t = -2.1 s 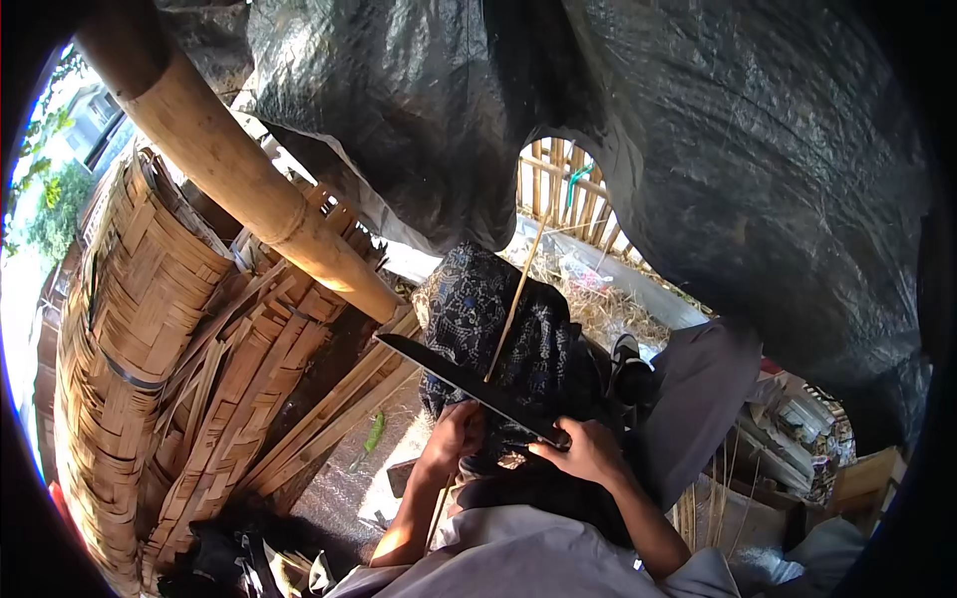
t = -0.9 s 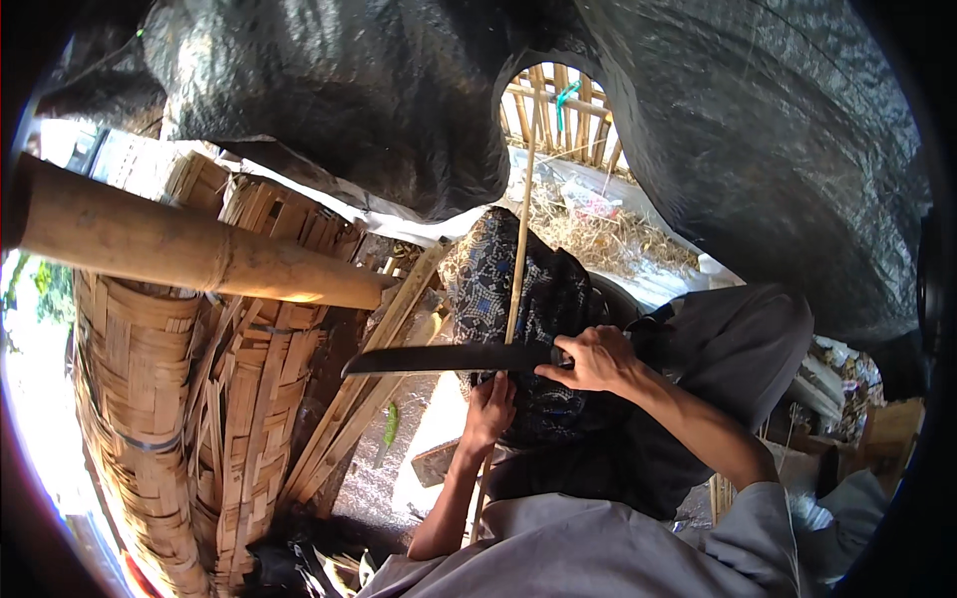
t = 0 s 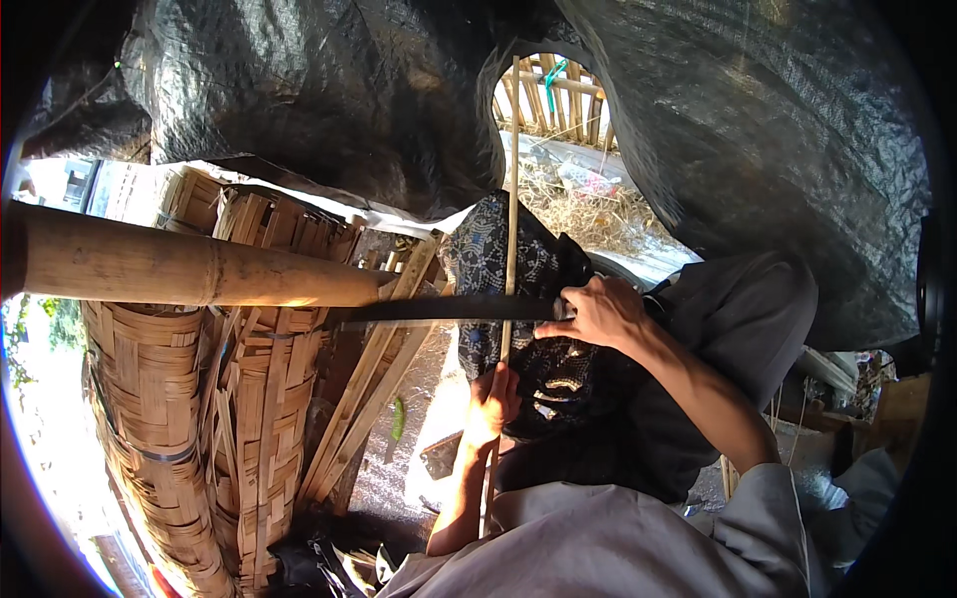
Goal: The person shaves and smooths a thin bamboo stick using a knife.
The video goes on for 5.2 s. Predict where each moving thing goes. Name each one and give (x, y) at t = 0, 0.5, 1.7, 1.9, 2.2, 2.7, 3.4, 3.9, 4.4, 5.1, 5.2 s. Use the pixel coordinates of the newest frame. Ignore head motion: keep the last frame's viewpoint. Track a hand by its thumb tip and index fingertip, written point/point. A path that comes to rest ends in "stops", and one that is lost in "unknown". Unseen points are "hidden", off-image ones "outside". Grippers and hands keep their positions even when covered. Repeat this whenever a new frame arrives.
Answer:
large knife: (464, 308) (487, 272) (498, 255) (488, 353) (479, 309) (482, 326) (483, 306) (466, 359) (463, 367) (478, 321) (487, 252)
thin bamboo stick: (510, 292) (507, 300) (530, 299) (531, 292) (521, 290) (512, 292) (502, 294) (500, 304) (510, 308) (505, 311) (501, 316)
left hand: (500, 361)/(514, 387) (501, 359)/(513, 385) (515, 375)/(514, 395) (518, 372)/(519, 389) (514, 373)/(514, 384) (503, 377)/(505, 392) (495, 373)/(497, 389) (502, 386)/(502, 383) (501, 367)/(510, 394) (497, 381)/(506, 405) (493, 380)/(498, 404)
right hand: (540, 339)/(583, 313) (554, 304)/(597, 305) (574, 293)/(611, 294) (565, 357)/(600, 329) (558, 336)/(597, 326) (559, 334)/(598, 317) (558, 331)/(599, 314) (552, 376)/(590, 357) (545, 372)/(585, 352) (547, 342)/(584, 333) (556, 296)/(594, 306)

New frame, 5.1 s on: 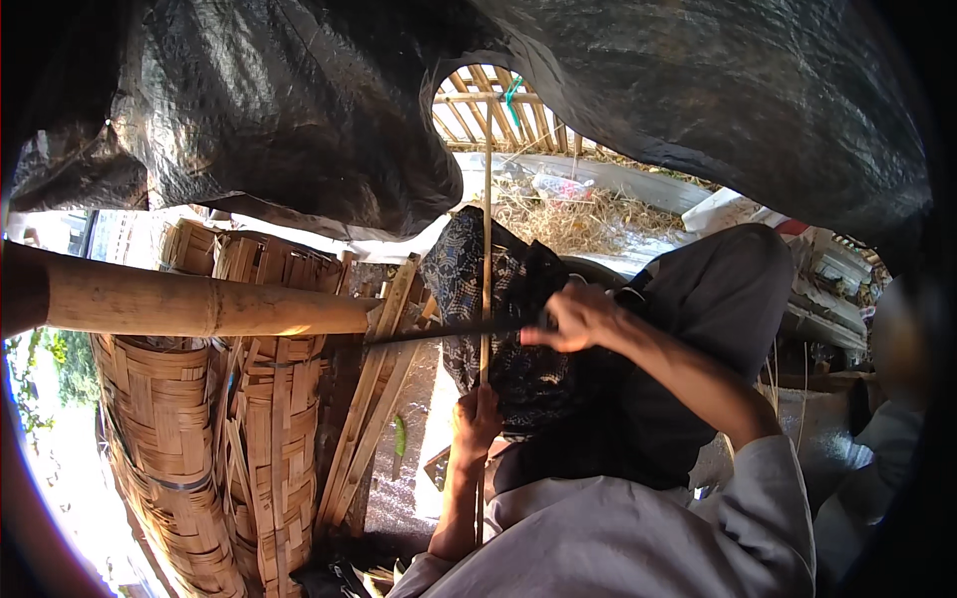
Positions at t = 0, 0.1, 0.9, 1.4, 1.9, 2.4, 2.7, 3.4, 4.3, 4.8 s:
large knife: (461, 329) (461, 263) (476, 237) (447, 333) (465, 279) (566, 178) (581, 214) (449, 315) (446, 344) (445, 358)
thin bamboo stick: (486, 317) (482, 322) (487, 334) (487, 314) (497, 309) (486, 291) (477, 313) (477, 329) (486, 330) (487, 330)
left hand: (487, 385)/(499, 407) (482, 384)/(491, 407) (476, 426)/(479, 442) (474, 403)/(472, 410) (497, 337)/(485, 337) (488, 332)/(478, 332) (479, 325)/(482, 324) (478, 340)/(492, 350) (492, 361)/(490, 354) (488, 369)/(489, 361)
right hand: (528, 340)/(567, 327) (531, 295)/(573, 300) (543, 268)/(584, 283) (526, 359)/(548, 333) (530, 331)/(550, 323) (551, 257)/(572, 267) (584, 238)/(581, 282) (522, 331)/(548, 323) (510, 351)/(550, 332) (509, 356)/(541, 331)

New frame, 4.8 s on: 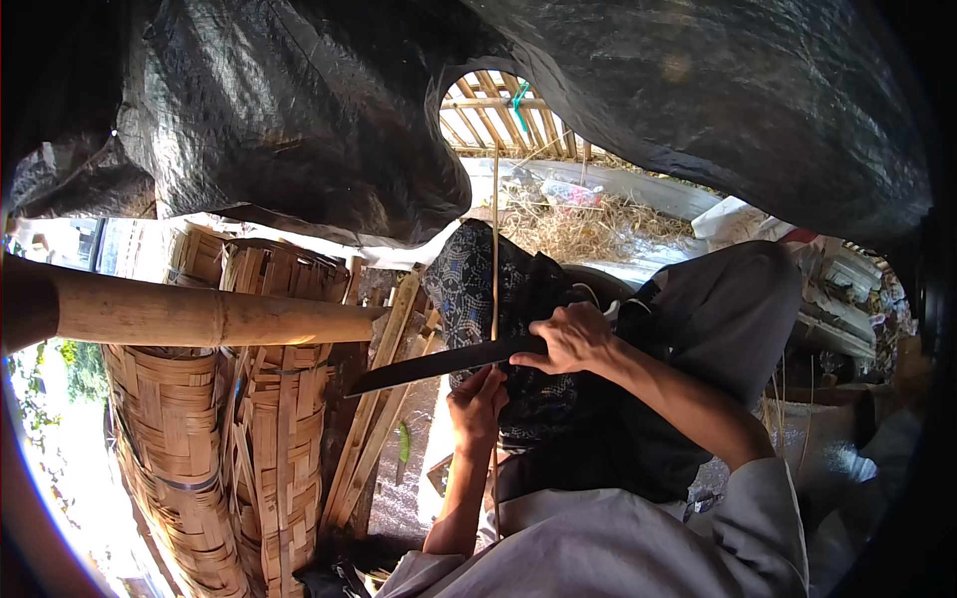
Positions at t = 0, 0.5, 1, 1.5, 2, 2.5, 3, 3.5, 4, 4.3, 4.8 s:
large knife: (453, 360) (449, 331) (464, 296) (449, 380) (438, 343) (448, 263) (432, 354) (431, 346) (445, 283) (443, 329) (440, 349)
thin bamboo stick: (495, 332) (497, 347) (502, 365) (501, 347) (489, 323) (518, 360) (486, 331) (485, 325) (488, 345) (491, 341) (483, 353)
left hand: (496, 372)/(497, 363) (502, 384)/(497, 374) (504, 406)/(504, 397) (497, 388)/(505, 390) (489, 343)/(499, 354) (515, 398)/(521, 413) (485, 352)/(492, 369) (486, 344)/(494, 358) (489, 367)/(501, 387) (490, 352)/(503, 372) (485, 371)/(501, 391)
right hand: (517, 359)/(550, 333) (508, 345)/(546, 327) (519, 311)/(551, 295) (511, 384)/(545, 353) (501, 349)/(538, 328) (506, 287)/(549, 287) (497, 358)/(526, 331) (496, 353)/(533, 333) (508, 306)/(547, 314) (512, 340)/(542, 329) (504, 347)/(532, 321)

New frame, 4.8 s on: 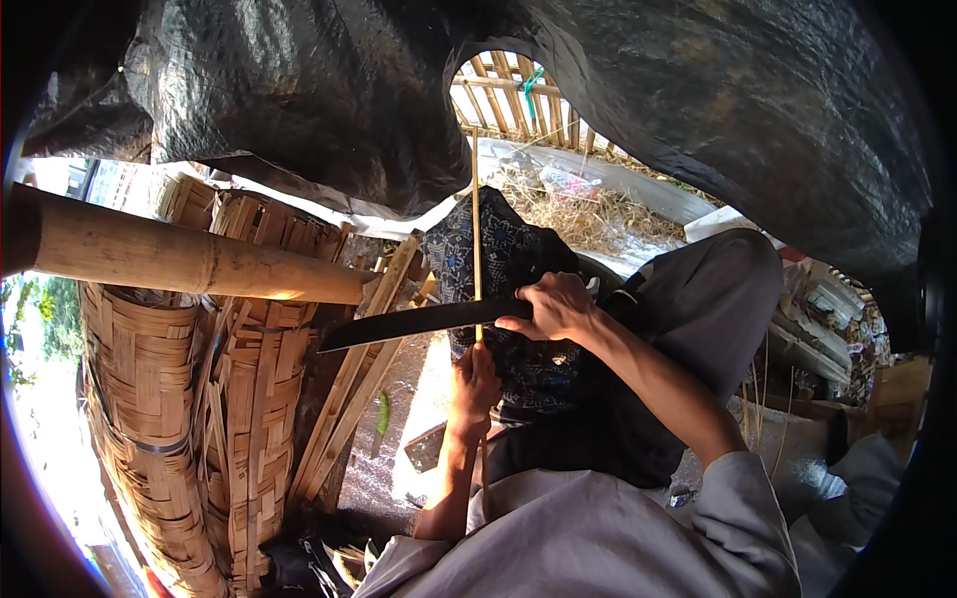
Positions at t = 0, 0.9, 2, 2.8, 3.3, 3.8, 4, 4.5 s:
large knife: (434, 318) (487, 204) (448, 279) (449, 291) (450, 294) (479, 228) (484, 230) (586, 215)
thin bamboo stick: (478, 326) (511, 338) (472, 323) (474, 327) (484, 356) (483, 371) (472, 366) (460, 312)
left hand: (479, 345)/(493, 366) (502, 395)/(507, 421) (471, 352)/(497, 378) (467, 358)/(483, 390) (472, 396)/(476, 428) (463, 425)/(473, 458) (452, 438)/(461, 469) (457, 360)/(480, 379)
right hand: (501, 321)/(529, 299) (538, 240)/(574, 263) (511, 310)/(543, 301) (514, 318)/(546, 317) (515, 318)/(548, 319) (532, 267)/(563, 289) (539, 259)/(571, 273) (597, 221)/(590, 271)

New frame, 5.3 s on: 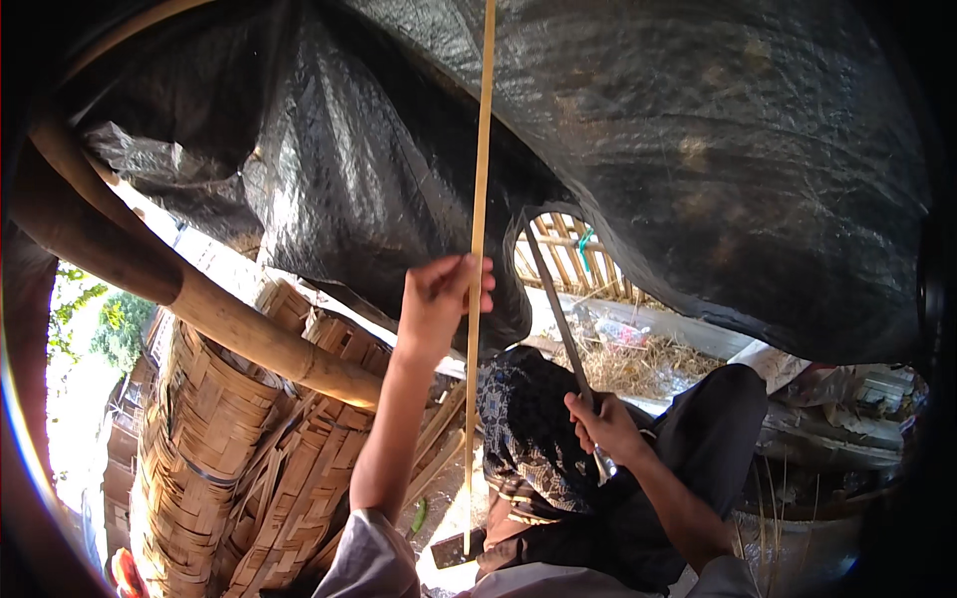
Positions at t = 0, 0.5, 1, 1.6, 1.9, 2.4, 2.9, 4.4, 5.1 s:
large knife: (568, 344) (575, 334) (590, 326) (607, 328) (611, 326) (658, 313) (683, 207) (746, 256) (576, 350)
thin bamboo stick: (477, 269) (455, 112) (484, 113) (567, 134) (590, 163) (573, 202) (615, 284) (591, 382) (575, 388)
left hand: (473, 261)/(489, 269) (451, 45)/(460, 57) (487, 47)/(493, 52) (590, 89)/(582, 89) (598, 151)/(593, 159) (572, 202)/(576, 207) (617, 289)/(617, 280) (462, 502)/(455, 493) (551, 432)/(559, 436)
right hand: (570, 398)/(578, 423) (573, 390)/(580, 417) (590, 378)/(586, 408) (603, 381)/(599, 408) (608, 375)/(598, 403) (648, 352)/(628, 380) (659, 259)/(641, 271) (733, 259)/(720, 280) (565, 390)/(570, 408)

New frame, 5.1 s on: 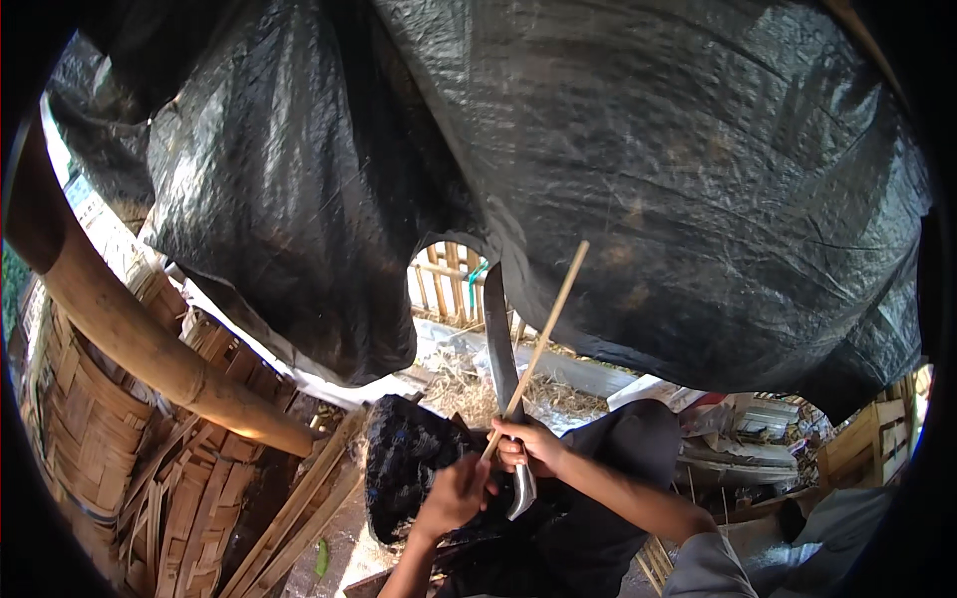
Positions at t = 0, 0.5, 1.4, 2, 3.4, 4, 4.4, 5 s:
large knife: (505, 381) (516, 427) (406, 520) (393, 475) (417, 448) (420, 498) (425, 496) (417, 521)
thin bamboo stick: (505, 419) (427, 483) (407, 497) (427, 508) (435, 485) (440, 498) stops
left hand: (485, 464)/(489, 467) (435, 516)/(444, 514) (408, 533)/(410, 557) (416, 548)/(419, 576) (437, 524)/(439, 546) stops
right hand: (494, 421)/(500, 439) (509, 453)/(523, 459) (467, 536)/(488, 512) (453, 500)/(481, 493) (469, 476)/(494, 473) (477, 495)/(501, 475) (480, 507)/(504, 489) (481, 528)/(504, 505)

